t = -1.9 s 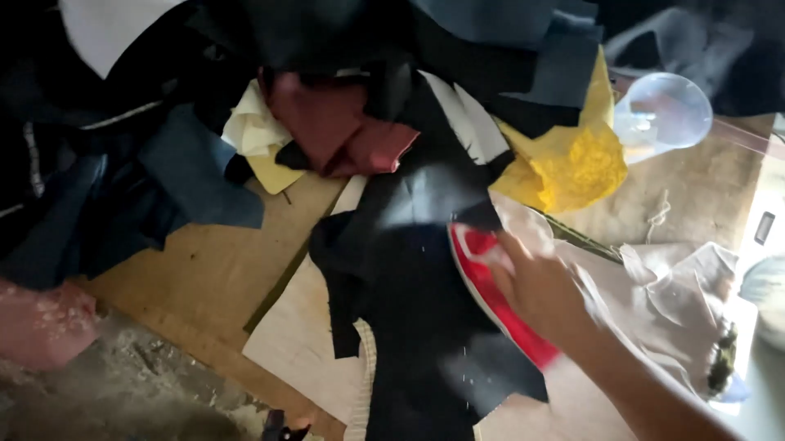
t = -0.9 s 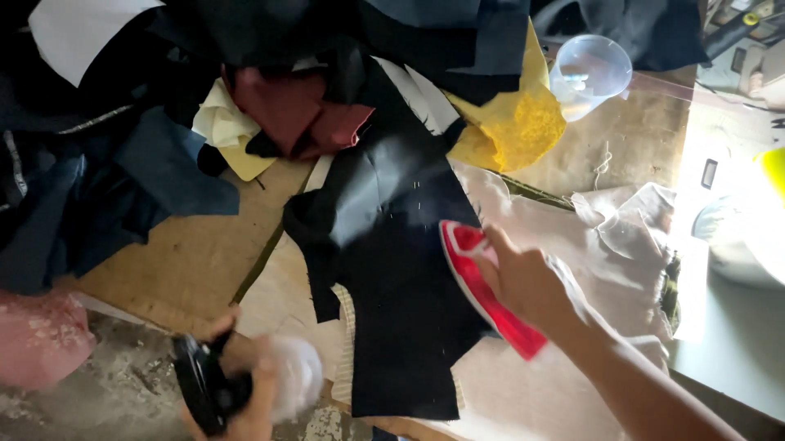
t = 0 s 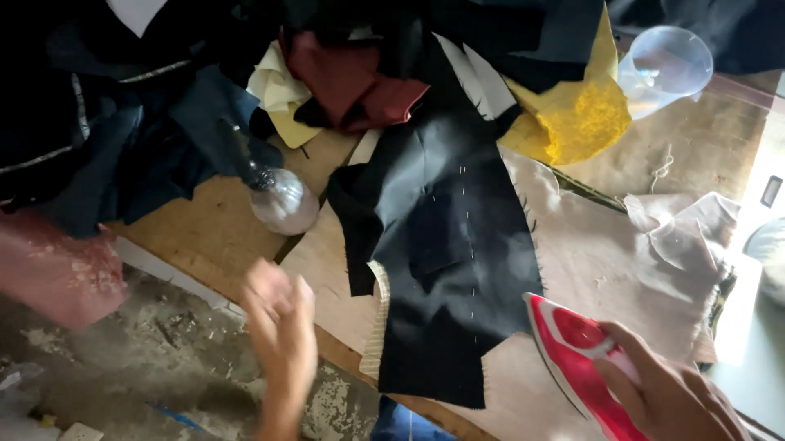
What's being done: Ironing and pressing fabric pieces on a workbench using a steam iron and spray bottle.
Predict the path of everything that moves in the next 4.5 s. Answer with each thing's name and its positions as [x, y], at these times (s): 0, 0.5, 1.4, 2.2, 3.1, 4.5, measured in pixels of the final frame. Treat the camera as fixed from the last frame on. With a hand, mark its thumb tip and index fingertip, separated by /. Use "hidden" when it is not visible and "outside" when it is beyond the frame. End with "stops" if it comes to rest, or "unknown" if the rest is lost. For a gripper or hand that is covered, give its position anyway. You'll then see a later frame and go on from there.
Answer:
red and white steam iron: [604, 374] [550, 353] [583, 376] [534, 336] [502, 315] [626, 337]
black garment panel with basting stitches: [442, 239] [437, 243] [432, 237] [442, 240] [432, 228] [438, 223]
left hand: [305, 281]/[267, 260] [401, 297]/[385, 308] [399, 355]/[374, 369] [406, 304]/[382, 334] [391, 277]/[379, 301] [507, 366]/[473, 304]
right hand: [601, 364]/[596, 321] [528, 342]/[522, 308] [576, 377]/[559, 331] [502, 319]/[495, 286] [474, 296]/[469, 271] [630, 318]/[612, 297]

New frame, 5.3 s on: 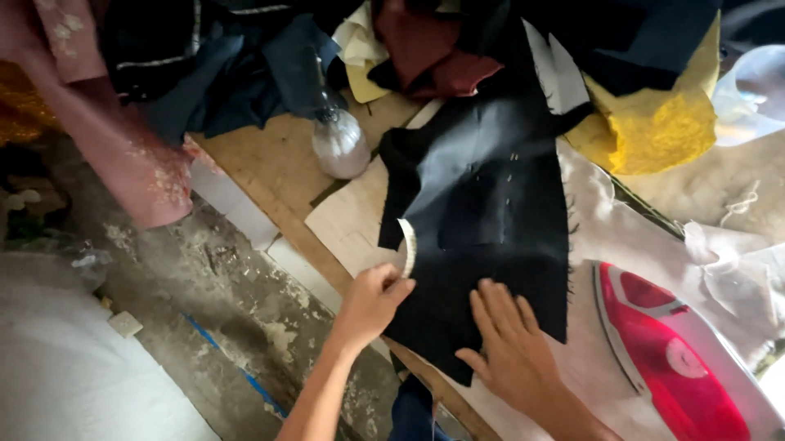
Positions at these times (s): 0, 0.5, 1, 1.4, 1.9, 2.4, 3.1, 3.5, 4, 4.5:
red and white steam iron: [677, 361] [677, 361] [677, 361] [664, 339] [579, 381] [537, 373] [498, 371] [532, 399] [500, 381] [569, 401]
left hand: [411, 275]/[386, 291] [407, 292]/[404, 279] [391, 308]/[384, 291] [442, 389]/[430, 327] [372, 306]/[360, 280] [374, 295]/[363, 270] [364, 290]/[353, 277] [415, 294]/[390, 282] [417, 295]/[397, 293] [461, 336]/[463, 314]
right hand: [455, 353]/[471, 294] [437, 396]/[448, 328] [430, 411]/[442, 342] [615, 384]/[660, 330] [507, 356]/[510, 286] [533, 380]/[530, 325] [482, 385]/[472, 349] [511, 410]/[508, 365] [464, 386]/[467, 342] [569, 407]/[572, 358]

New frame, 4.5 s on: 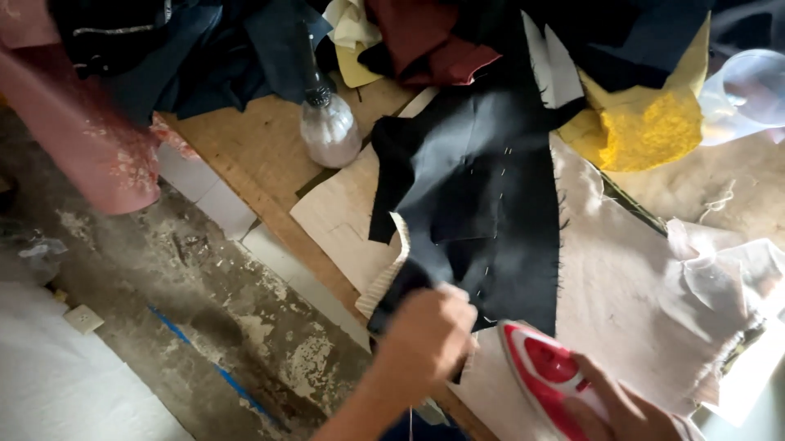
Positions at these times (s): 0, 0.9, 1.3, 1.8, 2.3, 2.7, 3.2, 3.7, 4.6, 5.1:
red and white steam iron: [570, 392] [563, 360] [563, 376] [598, 379] [600, 361] [652, 337] [652, 337] [652, 337] [649, 334] [618, 384]
black garment panel with basting stitches: [471, 218] [480, 214] [480, 214] [480, 214] [483, 217] [479, 214] [476, 205] [472, 207] [484, 204] [484, 204]
left hand: [464, 330]/[466, 308] [489, 393]/[473, 325] [478, 421]/[454, 355] [452, 375]/[432, 326] [406, 244]/[382, 229] [384, 210]/[377, 215] [417, 223]/[405, 232] [414, 224]/[403, 234] [492, 354]/[465, 289] [400, 346]/[388, 315]
right hand: [568, 398]/[570, 349] [547, 354]/[545, 312] [539, 367]/[550, 319] [586, 370]/[587, 328] [587, 347]/[590, 315] [623, 323]/[653, 280] [471, 266]/[484, 223] [455, 305]/[458, 256] [653, 314]/[661, 284] [621, 400]/[630, 367]

